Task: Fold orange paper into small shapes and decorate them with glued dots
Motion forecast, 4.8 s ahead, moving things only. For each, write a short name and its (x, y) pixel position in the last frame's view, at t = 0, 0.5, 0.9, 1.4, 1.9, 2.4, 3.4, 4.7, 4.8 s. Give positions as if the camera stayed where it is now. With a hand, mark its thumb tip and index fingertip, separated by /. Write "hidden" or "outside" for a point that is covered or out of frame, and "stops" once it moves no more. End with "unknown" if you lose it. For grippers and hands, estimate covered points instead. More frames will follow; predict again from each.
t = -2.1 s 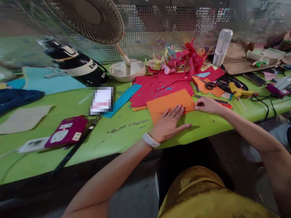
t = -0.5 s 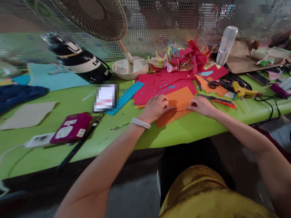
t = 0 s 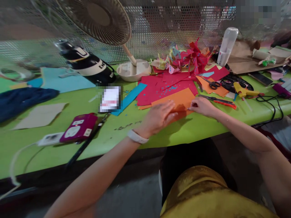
left hand: (175, 115)/(175, 106) (182, 128)/(183, 108) (184, 130)/(184, 109) (183, 131)/(183, 109) (183, 130)/(182, 109) (183, 130)/(181, 109) (185, 129)/(183, 109) (179, 105)/(168, 110) (189, 108)/(176, 113)
right hand: (188, 109)/(191, 109) (188, 109)/(191, 109) (193, 107)/(196, 109) (182, 115)/(184, 105) (176, 121)/(182, 107) (177, 122)/(183, 107) (190, 115)/(192, 102) unknown

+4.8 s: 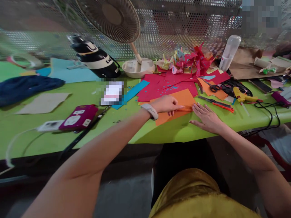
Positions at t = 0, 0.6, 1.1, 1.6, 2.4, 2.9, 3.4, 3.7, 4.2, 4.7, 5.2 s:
left hand: (187, 108)/(175, 112) (187, 112)/(174, 116) (173, 114)/(160, 118) (161, 112)/(149, 117) (179, 113)/(184, 106) (181, 117)/(185, 106) (182, 122)/(184, 107) unknown
right hand: (190, 122)/(191, 107) (190, 122)/(191, 107) (191, 120)/(192, 107) (191, 121)/(191, 107) (190, 109)/(191, 107) (185, 110)/(191, 112) (189, 113)/(200, 114) (200, 111)/(208, 113) (185, 112)/(193, 115) (205, 112)/(211, 114) (189, 112)/(188, 112)

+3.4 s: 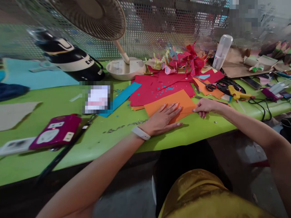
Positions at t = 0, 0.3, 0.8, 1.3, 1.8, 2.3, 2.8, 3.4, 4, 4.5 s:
right hand: (188, 114)/(199, 114) (198, 111)/(207, 113) (184, 114)/(192, 116) (203, 111)/(210, 113) (187, 113)/(186, 112) (187, 110)/(187, 111) (187, 109)/(188, 110) (188, 108)/(188, 110) (196, 107)/(196, 109) (181, 120)/(180, 110)

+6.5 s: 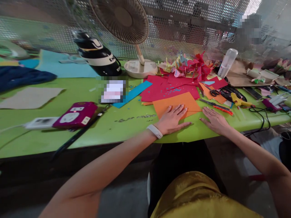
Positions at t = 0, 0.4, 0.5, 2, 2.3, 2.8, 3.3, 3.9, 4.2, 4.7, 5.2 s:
folded orange paper piece: (186, 108) (185, 108) (185, 107) (186, 107) (184, 107) (178, 107) (182, 107) (179, 106) (177, 106) (182, 92) (179, 99)
left hand: (191, 123)/(187, 108) (190, 124)/(188, 109) (190, 124)/(188, 110) (190, 124)/(187, 109) (188, 124)/(184, 109) (172, 104)/(166, 102) (187, 112)/(179, 114) (169, 112)/(158, 115) (164, 111)/(153, 114) (178, 96)/(175, 104) (181, 94)/(178, 96)
right hand: (201, 119)/(202, 110) (190, 108)/(194, 112) (188, 110)/(192, 113) (186, 113)/(194, 113) (185, 114)/(194, 114) (187, 113)/(194, 113) (185, 113)/(194, 113) (188, 112)/(195, 113) (189, 111)/(193, 110) (185, 101)/(190, 102) (189, 102)/(177, 98)

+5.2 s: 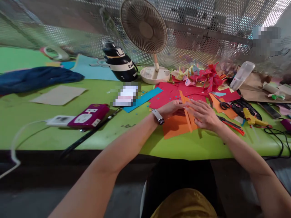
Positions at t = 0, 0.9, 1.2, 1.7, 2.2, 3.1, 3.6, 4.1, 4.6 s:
folded orange paper piece: (187, 111) (189, 113) (191, 112) (193, 110) (193, 109) (193, 106) (193, 107) stops
left hand: (190, 106)/(186, 108) (192, 107)/(188, 111) (193, 106)/(188, 111) (193, 106)/(190, 112) (194, 110)/(194, 111) (191, 104)/(190, 105) (190, 104)/(189, 105) stops
right hand: (196, 115)/(185, 110) (192, 123)/(184, 122) (193, 123)/(186, 123) (191, 117)/(189, 113) (192, 114)/(192, 107) (194, 108)/(197, 108) (195, 108)/(196, 108) stops

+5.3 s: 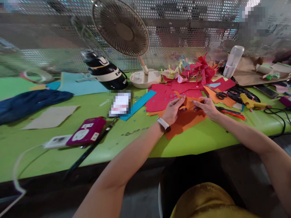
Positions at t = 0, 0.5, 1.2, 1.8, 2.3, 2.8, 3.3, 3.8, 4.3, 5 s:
folded orange paper piece: (189, 102) (188, 102) (187, 102) (188, 101) (187, 101) (188, 102) (190, 95) (189, 94) (191, 96) (187, 104)
left hand: (185, 97)/(185, 99) (193, 107)/(192, 106) (192, 106)/(192, 105) (191, 104)/(190, 105) (192, 105)/(192, 104) (190, 109)/(189, 108) (190, 102)/(190, 103) (189, 102)/(187, 103) (185, 100)/(184, 100) (184, 102)/(183, 104)
right hand: (192, 101)/(194, 104) (191, 102)/(194, 105) (192, 101)/(194, 104) (201, 90)/(199, 100) (191, 101)/(196, 105) (194, 103)/(196, 105) (192, 103)/(194, 105) (190, 104)/(194, 106) (190, 104)/(194, 106) (194, 104)/(194, 105)

